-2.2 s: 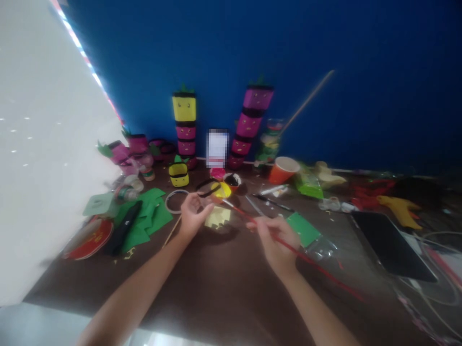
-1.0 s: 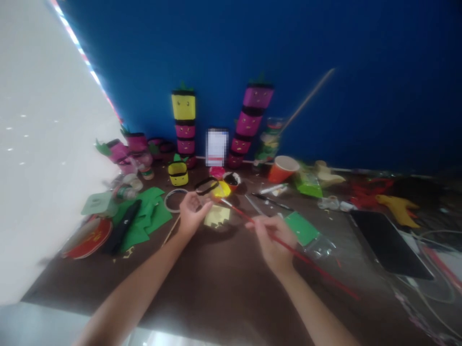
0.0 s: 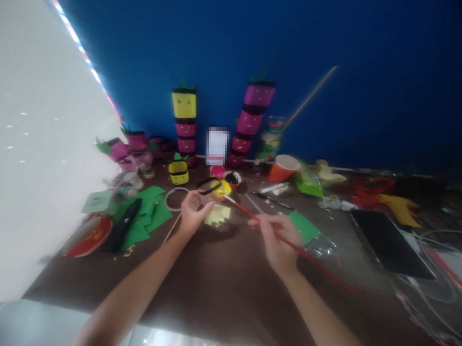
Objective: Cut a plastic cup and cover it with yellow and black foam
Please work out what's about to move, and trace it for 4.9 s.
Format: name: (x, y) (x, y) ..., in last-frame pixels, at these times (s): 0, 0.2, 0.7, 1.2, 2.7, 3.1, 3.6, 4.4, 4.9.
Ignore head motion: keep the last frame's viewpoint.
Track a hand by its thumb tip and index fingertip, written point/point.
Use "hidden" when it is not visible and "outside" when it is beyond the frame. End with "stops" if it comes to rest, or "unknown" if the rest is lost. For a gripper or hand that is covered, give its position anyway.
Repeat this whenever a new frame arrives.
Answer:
long red paintbrush: (287, 242) (287, 242) (291, 245) (283, 242) (276, 249) stops
right hand: (263, 219)/(263, 222) (261, 218)/(262, 222) (264, 220)/(264, 225) (258, 220)/(260, 224) (251, 226)/(248, 224) (249, 225)/(246, 223) stops

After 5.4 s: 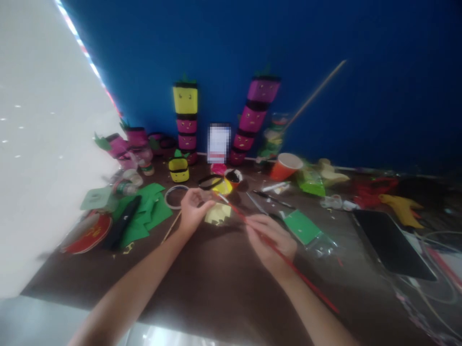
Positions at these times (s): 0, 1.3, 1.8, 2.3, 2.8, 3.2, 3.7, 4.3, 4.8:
long red paintbrush: (275, 250) (285, 250) (286, 252) (286, 253) (285, 252) (292, 256) (282, 251) (289, 255) (281, 255)

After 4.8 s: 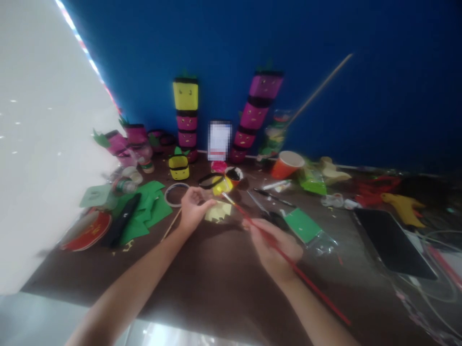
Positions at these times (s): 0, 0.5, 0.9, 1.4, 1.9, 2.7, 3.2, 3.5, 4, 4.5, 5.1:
long red paintbrush: (282, 254) (278, 260) (268, 264) (266, 264) (266, 264) (267, 264) (267, 264) (269, 265) (298, 255) (296, 259) (296, 260)
left hand: (215, 201)/(202, 194) (217, 200)/(201, 194) (217, 201)/(202, 194) (217, 202)/(202, 195) (217, 201)/(202, 193) (215, 201)/(201, 194) (214, 200)/(200, 194) (213, 198)/(199, 193) (214, 201)/(211, 190) stops
right hand: (252, 226)/(249, 222) (249, 231)/(247, 230) (241, 234)/(238, 234) (240, 233)/(237, 232) (240, 232)/(237, 232) (240, 233)/(237, 231) (240, 232)/(238, 231) (243, 235)/(240, 234) (271, 222)/(270, 221) (265, 224)/(262, 224) (264, 225)/(263, 226)

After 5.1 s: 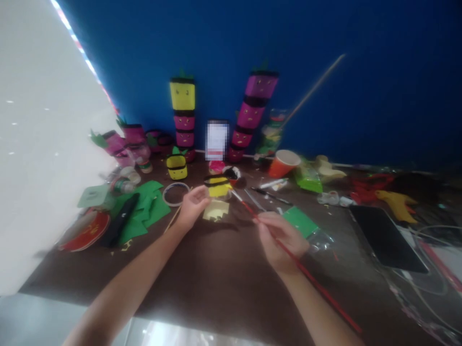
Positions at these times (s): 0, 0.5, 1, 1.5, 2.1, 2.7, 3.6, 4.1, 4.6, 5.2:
long red paintbrush: (292, 256) (290, 256) (291, 254) (292, 256) (288, 262) (290, 262) (285, 262) (282, 261) (271, 261) (273, 257)
left hand: (212, 198)/(210, 190) (210, 197)/(207, 187) (210, 195)/(206, 186) (210, 196)/(207, 187) (213, 200)/(207, 188) (208, 193)/(206, 186) (201, 190)/(208, 185) (203, 191)/(208, 185) (203, 193)/(206, 187) (200, 188)/(204, 191)
right hand: (261, 222)/(259, 223) (258, 222)/(256, 223) (260, 222)/(257, 223) (260, 224)/(257, 224) (252, 225)/(249, 224) (261, 227)/(255, 226) (252, 224)/(250, 219) (250, 223)/(248, 219) (246, 225)/(242, 224) (252, 228)/(247, 221)

